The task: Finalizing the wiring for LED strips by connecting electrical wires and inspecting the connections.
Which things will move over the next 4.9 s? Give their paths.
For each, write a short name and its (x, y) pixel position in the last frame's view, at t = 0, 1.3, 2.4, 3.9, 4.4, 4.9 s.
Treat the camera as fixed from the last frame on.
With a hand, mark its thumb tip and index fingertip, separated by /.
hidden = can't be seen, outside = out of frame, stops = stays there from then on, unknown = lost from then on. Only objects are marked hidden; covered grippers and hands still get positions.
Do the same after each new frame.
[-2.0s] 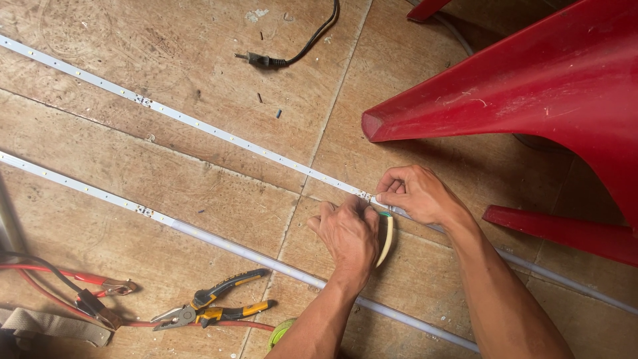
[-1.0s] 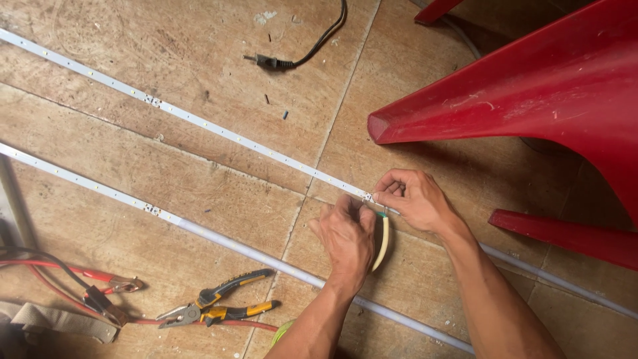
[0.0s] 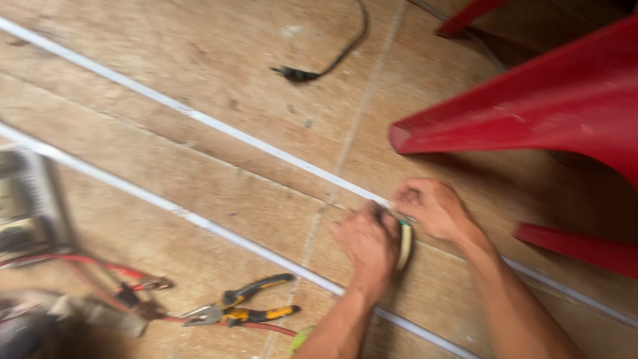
cream electrical cable with stripped wires: (405, 249) (408, 247) (353, 240) stops
left hand: (388, 215)/(386, 219) (383, 213)/(389, 222) (332, 200)/(330, 204) (333, 202)/(331, 208) stops
right hand: (395, 210)/(398, 205) (399, 209)/(402, 204) (344, 192)/(345, 187) (345, 195)/(345, 192) stops

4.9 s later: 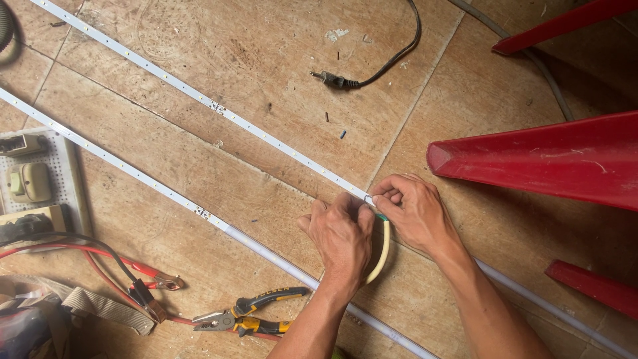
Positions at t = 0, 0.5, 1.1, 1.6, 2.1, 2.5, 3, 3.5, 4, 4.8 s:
cream electrical cable with stripped wires: (385, 253) (385, 256) outside outside outside outside outside (423, 303) (431, 282) (433, 281)
left hand: (366, 209)/(363, 214) (366, 209)/(363, 214) (395, 318)/(392, 302) (385, 343)/(385, 324) (371, 338)/(365, 329) (370, 331)/(366, 321) (403, 332)/(398, 317) (420, 251)/(419, 255) (421, 237)/(419, 243) (421, 240)/(420, 242)
right hand: (378, 202)/(378, 199) (383, 202)/(383, 195) (424, 310)/(425, 296) (418, 321)/(417, 305) (413, 321)/(411, 306) (409, 321)/(407, 307) (412, 310)/(413, 300) (437, 253)/(440, 249) (437, 233)/(439, 229) (438, 229)/(441, 227)

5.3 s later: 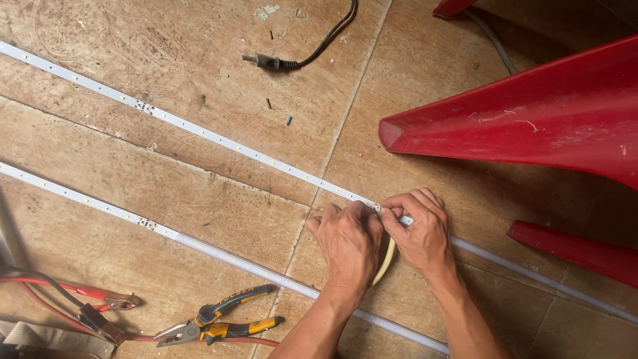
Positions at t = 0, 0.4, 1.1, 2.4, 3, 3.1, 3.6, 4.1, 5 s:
cream electrical cable with stripped wires: (388, 260) (388, 260) (387, 255) (385, 260) (385, 258) (386, 258) (383, 266) outside outside
left hand: (374, 219)/(373, 221) (375, 219)/(373, 222) (364, 217)/(368, 228) (371, 219)/(372, 221) (370, 218)/(372, 220) (369, 219)/(371, 220) (369, 224)/(368, 221) (347, 329)/(347, 305) outside/(367, 351)
right hand: (383, 209)/(382, 207) (383, 209)/(384, 207) (384, 214)/(385, 207) (386, 206)/(387, 204) (385, 206)/(385, 205) (385, 207)/(385, 205) (386, 213)/(387, 210) (383, 313)/(380, 296) outside/(356, 335)

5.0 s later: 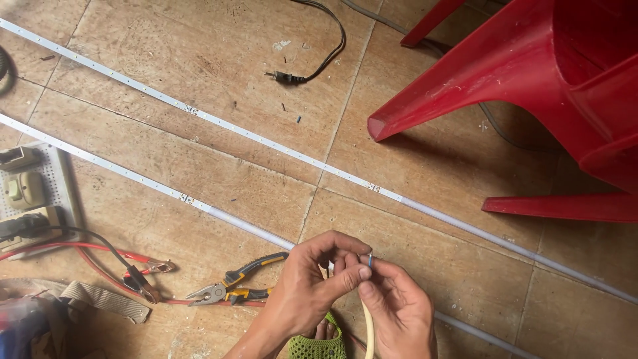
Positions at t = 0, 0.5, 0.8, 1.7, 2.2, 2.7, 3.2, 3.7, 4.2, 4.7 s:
cream electrical cable with stripped wires: (370, 334) (374, 323) (379, 322) (386, 319) outside (377, 269) (388, 251) stops
left hand: (368, 278)/(370, 257) (351, 266)/(350, 261) (350, 264)/(352, 258) (349, 284)/(343, 272) (260, 273)/(258, 259) (353, 224)/(354, 223) (365, 210)/(368, 210) stops
right hand: (362, 291)/(362, 268) (380, 271)/(375, 263) (384, 264)/(383, 253) (401, 269)/(407, 254) unknown

